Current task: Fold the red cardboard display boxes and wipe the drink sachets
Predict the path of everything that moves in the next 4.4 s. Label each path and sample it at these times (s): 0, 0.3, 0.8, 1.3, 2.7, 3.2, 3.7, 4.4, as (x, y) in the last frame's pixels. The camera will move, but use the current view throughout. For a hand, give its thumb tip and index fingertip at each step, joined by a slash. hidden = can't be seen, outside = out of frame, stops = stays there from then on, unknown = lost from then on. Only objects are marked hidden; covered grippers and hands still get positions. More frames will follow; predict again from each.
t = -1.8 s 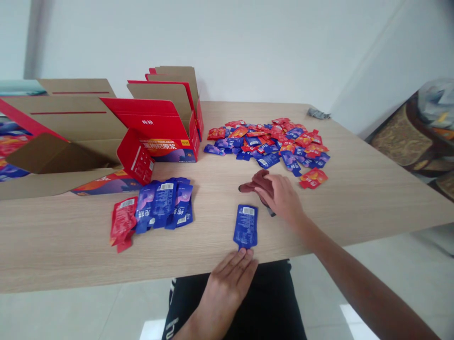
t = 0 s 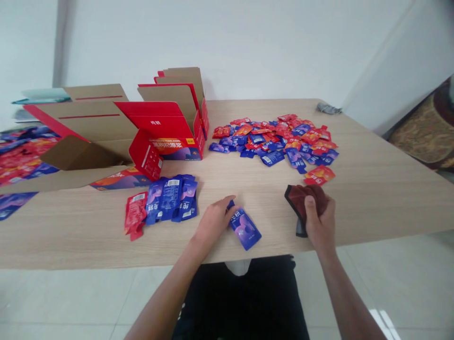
dark red cloth: (304, 202) (299, 202) (244, 224) (243, 182) (266, 182) (288, 199) (285, 199) (280, 208)
blue drink sachet: (244, 228) (245, 225) (242, 233) (243, 230) (243, 231) (213, 244) (147, 199) (147, 206)
left hand: (237, 207)/(237, 197) (259, 258)/(259, 235) (243, 265)/(253, 248) (238, 263)/(249, 248) (257, 269)/(250, 247) (202, 262)/(216, 244) (153, 215)/(157, 199) (161, 221)/(157, 205)
right hand: (307, 199)/(316, 192) (303, 198)/(311, 192) (247, 230)/(249, 213) (240, 194)/(242, 182) (264, 184)/(274, 172) (287, 194)/(300, 188) (287, 194)/(298, 189) (285, 202)/(291, 193)

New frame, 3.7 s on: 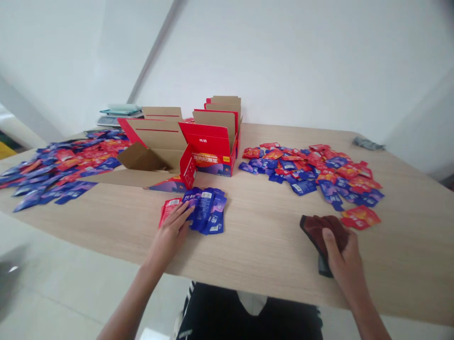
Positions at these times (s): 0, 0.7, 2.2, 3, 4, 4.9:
dark red cloth: (321, 235) (316, 244) (344, 246) (350, 246) (279, 223) (280, 226)
blue drink sachet: (188, 204) (186, 211) (184, 214) stops
blue drink sachet: (303, 187) (303, 187) (314, 190) (279, 243) (278, 251) (277, 251)
left hand: (190, 220)/(196, 206) (194, 228)/(194, 212) (311, 198)/(305, 192) (274, 250)/(272, 241) (274, 297)/(279, 279) (276, 293)/(276, 278)
right hand: (326, 230)/(337, 226) (323, 239)/(329, 229) (359, 245)/(356, 238) (369, 245)/(366, 235) (277, 225)/(279, 215) (279, 235)/(282, 221)

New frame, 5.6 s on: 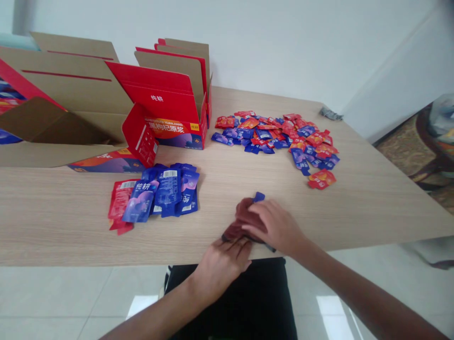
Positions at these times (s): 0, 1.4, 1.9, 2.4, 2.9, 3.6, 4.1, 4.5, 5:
dark red cloth: (245, 222) (310, 215) (308, 214) (254, 213) (245, 233) (245, 228) (298, 190) (304, 213) (305, 213)
blue drink sachet: (257, 203) (263, 202) (258, 222) (253, 234) (258, 210) (258, 209) (254, 222) (254, 223) (254, 230)
left hand: (251, 258)/(252, 245) (273, 201)/(272, 201) (258, 275)/(261, 247) (246, 271)/(258, 260) (245, 268)/(256, 259) (246, 267)/(257, 258) (247, 270)/(260, 258) (246, 261)/(259, 248) (247, 216)/(242, 199)
right hand: (250, 221)/(252, 207) (318, 215)/(326, 209) (317, 211)/(323, 205) (253, 218)/(254, 204) (244, 239)/(244, 224) (245, 236)/(246, 221) (298, 192)/(309, 181) (309, 212)/(318, 205) (311, 211)/(321, 205)

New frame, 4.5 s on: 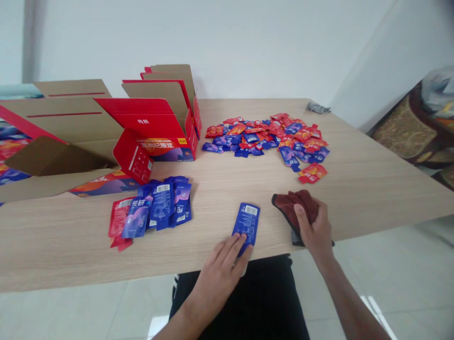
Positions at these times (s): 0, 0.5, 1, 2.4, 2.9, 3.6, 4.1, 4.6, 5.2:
dark red cloth: (294, 209) (295, 209) (296, 208) (235, 234) (242, 199) (256, 185) (286, 201) stops
blue drink sachet: (245, 225) (238, 232) (244, 228) (242, 210) (242, 234) (243, 234) (233, 245) (143, 206) (157, 206)
left hand: (241, 263)/(252, 249) (231, 219)/(226, 203) (261, 254)/(259, 231) (237, 273)/(247, 257) (239, 273)/(247, 256) (243, 269)/(247, 255) (229, 275)/(238, 259) (140, 224)/(152, 209) (159, 229)/(159, 217)
right hand: (297, 208)/(308, 200) (299, 206)/(310, 199) (299, 207)/(311, 199) (235, 244)/(234, 228) (239, 211)/(243, 197) (254, 188)/(261, 175) (287, 198)/(298, 191) stops

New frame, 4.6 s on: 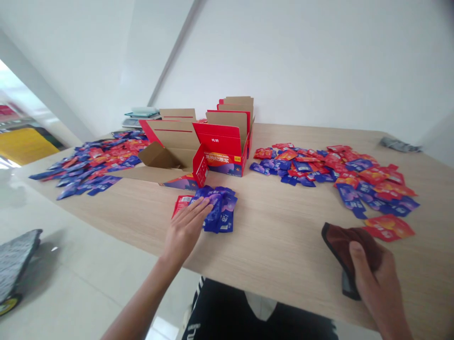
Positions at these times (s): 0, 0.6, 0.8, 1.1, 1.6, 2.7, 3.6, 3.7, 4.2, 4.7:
dark red cloth: (348, 249) (348, 248) (349, 248) (354, 250) (352, 252) (375, 286) (383, 288) (382, 288) (305, 262) (314, 218)
blue drink sachet: (207, 204) (211, 207) (209, 208) (211, 208) (210, 210) (210, 216) stops
blue drink sachet: (350, 199) (350, 199) (350, 199) (350, 199) (350, 199) (348, 193) (301, 247) (298, 251) (292, 275) (297, 264)
left hand: (203, 218)/(214, 209) (210, 227)/(212, 216) (213, 227)/(215, 217) (218, 227)/(220, 217) (218, 232)/(222, 222) (371, 217)/(369, 207) (308, 296)/(308, 272) (305, 313)/(305, 281) (285, 306)/(298, 294) (286, 308)/(298, 296)
right hand: (352, 246)/(364, 239) (352, 245)/(364, 241) (358, 244)/(365, 239) (361, 245)/(367, 240) (361, 248)/(368, 242) (396, 290)/(389, 277) (396, 291)/(401, 286) (394, 288)/(400, 284) (310, 274)/(316, 256) (309, 228)/(316, 216)

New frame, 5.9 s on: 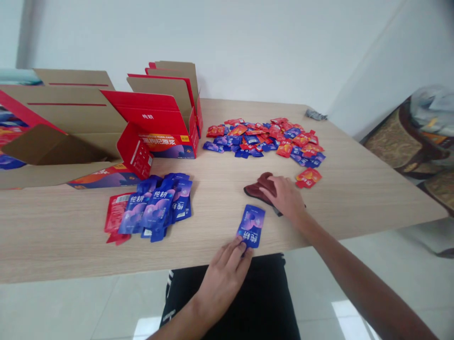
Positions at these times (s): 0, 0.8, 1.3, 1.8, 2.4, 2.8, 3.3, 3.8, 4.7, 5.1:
dark red cloth: (263, 188) (299, 200) (291, 201) (235, 230) (235, 229) (248, 195) (251, 187) (280, 201) stops
blue drink sachet: (250, 227) (244, 228) (242, 224) (245, 210) (246, 251) (240, 231) (240, 234) (215, 241) (162, 227) (162, 227)
left hand: (245, 261)/(253, 250) (235, 212)/(234, 200) (262, 266)/(259, 239) (235, 271)/(245, 256) (236, 272)/(245, 256) (237, 271)/(245, 255) (236, 269)/(245, 255) (190, 261)/(200, 249) (145, 230)/(148, 215) (137, 234)/(141, 218)
right hand: (263, 192)/(269, 182) (303, 196)/(310, 191) (294, 198)/(303, 191) (233, 238)/(233, 222) (234, 236)/(234, 222) (243, 206)/(247, 192) (250, 190)/(255, 179) (281, 198)/(294, 190) (279, 198)/(291, 190) (280, 197)/(290, 189)

